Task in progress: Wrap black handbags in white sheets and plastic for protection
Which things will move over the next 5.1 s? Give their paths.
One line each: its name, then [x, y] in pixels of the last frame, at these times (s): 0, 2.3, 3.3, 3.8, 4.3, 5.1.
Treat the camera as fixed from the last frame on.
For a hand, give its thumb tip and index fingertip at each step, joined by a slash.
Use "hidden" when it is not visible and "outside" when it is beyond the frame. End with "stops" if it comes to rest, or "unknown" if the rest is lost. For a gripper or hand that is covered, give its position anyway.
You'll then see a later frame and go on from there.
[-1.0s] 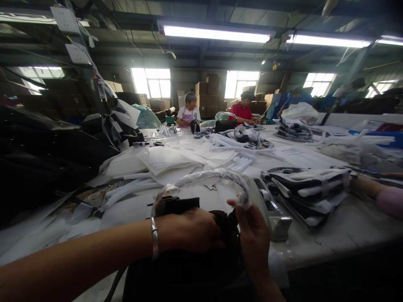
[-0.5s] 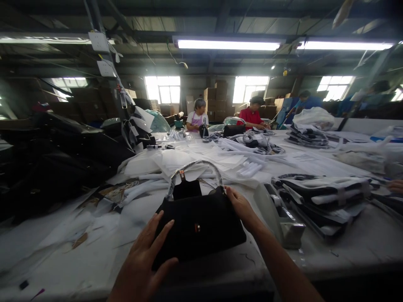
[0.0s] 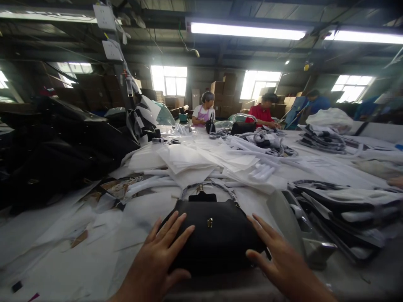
thin white foam sheet: hidden [238, 159] [228, 155] [199, 216] [190, 232] [202, 220]
right hand: [246, 250]/[245, 218] [238, 162]/[238, 157] [240, 168]/[233, 168] [233, 256]/[236, 249] [218, 249]/[205, 223] [217, 237]/[205, 227]

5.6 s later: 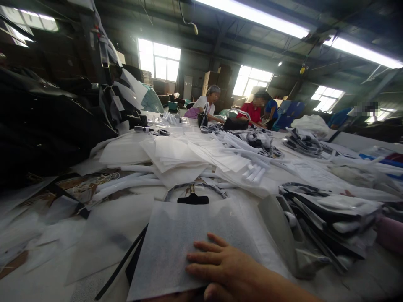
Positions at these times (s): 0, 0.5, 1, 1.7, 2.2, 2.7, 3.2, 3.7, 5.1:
thin white foam sheet: [189, 245] [193, 242] [196, 246] [197, 242] [197, 242] [198, 242] [198, 242] [198, 242] hidden
right hand: [206, 297]/[185, 268] [207, 267]/[188, 245] [205, 272]/[188, 250] [207, 268]/[196, 239] [210, 262]/[202, 247] [211, 260]/[200, 251] [211, 260]/[200, 254] [210, 262]/[199, 254] unknown

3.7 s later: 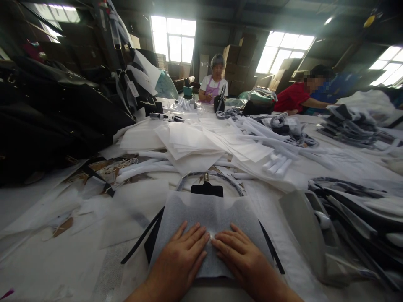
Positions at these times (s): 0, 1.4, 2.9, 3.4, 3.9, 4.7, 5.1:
thin white foam sheet: [211, 231] hidden [208, 202] [212, 200] [213, 204] [214, 236] [215, 243]

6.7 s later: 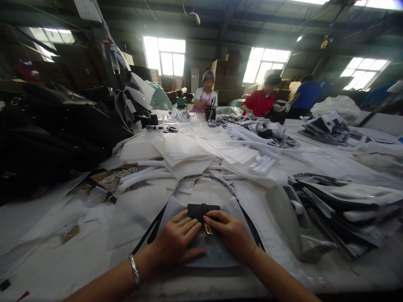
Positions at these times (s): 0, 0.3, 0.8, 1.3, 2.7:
left hand: [205, 251]/[205, 229] [203, 249]/[200, 242] [201, 249]/[208, 239] [203, 248]/[206, 244] [202, 249]/[204, 246]
right hand: [216, 224]/[203, 219] [218, 231]/[204, 226] [217, 231]/[205, 226] [218, 232]/[205, 225] [206, 235]/[204, 237]

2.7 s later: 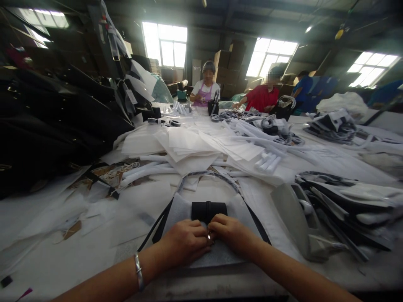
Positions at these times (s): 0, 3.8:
black handbag: [209, 231] [207, 223]
right hand: [212, 233]/[210, 235] [194, 147]/[193, 148]

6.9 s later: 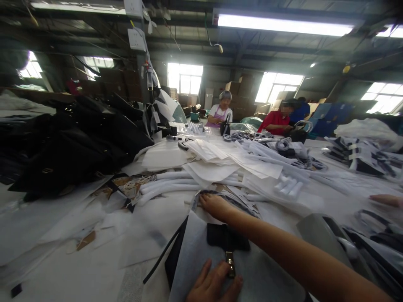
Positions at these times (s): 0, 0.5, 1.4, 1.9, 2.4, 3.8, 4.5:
folded white foam pad: [200, 201] [225, 199] [218, 213] [231, 264] [234, 269] [244, 270] [238, 267]
left hand: [233, 296]/[239, 280] [232, 296]/[238, 280] outside/[242, 280] outside/[238, 288] outside/[236, 292] [244, 300]/[254, 276] [224, 278]/[246, 266]
right hand: [200, 209]/[198, 202] [249, 193]/[242, 191] [238, 237]/[225, 208] [246, 295]/[232, 258] [246, 298]/[232, 262] outside outside

